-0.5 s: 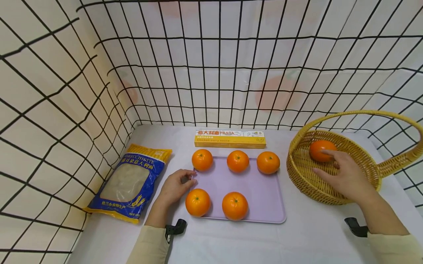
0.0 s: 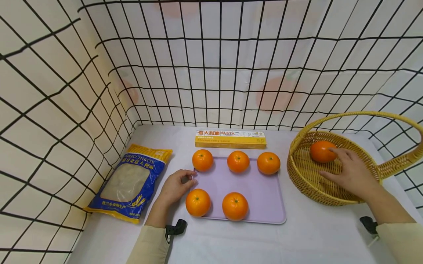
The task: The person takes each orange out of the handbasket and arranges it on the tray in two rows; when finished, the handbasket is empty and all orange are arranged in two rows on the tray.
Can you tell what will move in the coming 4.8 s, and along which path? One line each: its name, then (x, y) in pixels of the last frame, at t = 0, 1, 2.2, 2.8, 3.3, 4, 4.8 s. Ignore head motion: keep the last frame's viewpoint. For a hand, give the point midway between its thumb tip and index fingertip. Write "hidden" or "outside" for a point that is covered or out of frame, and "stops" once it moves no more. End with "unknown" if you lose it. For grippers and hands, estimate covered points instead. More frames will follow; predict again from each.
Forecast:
right hand: (326, 159) (324, 151) (323, 148) (324, 148) (325, 147) (326, 146) (328, 145)

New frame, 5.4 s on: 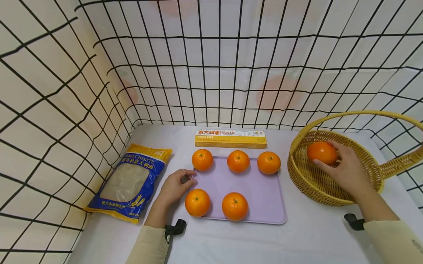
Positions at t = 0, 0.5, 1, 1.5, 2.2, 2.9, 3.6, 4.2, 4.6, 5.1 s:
orange: (322, 153) (321, 157) (319, 161) (312, 167) (296, 173) (284, 181) (279, 190) (276, 202) (276, 207) (278, 208)
right hand: (323, 151) (322, 155) (319, 159) (311, 165) (294, 172) (284, 181) (277, 193) (274, 203) (274, 207) (276, 209)

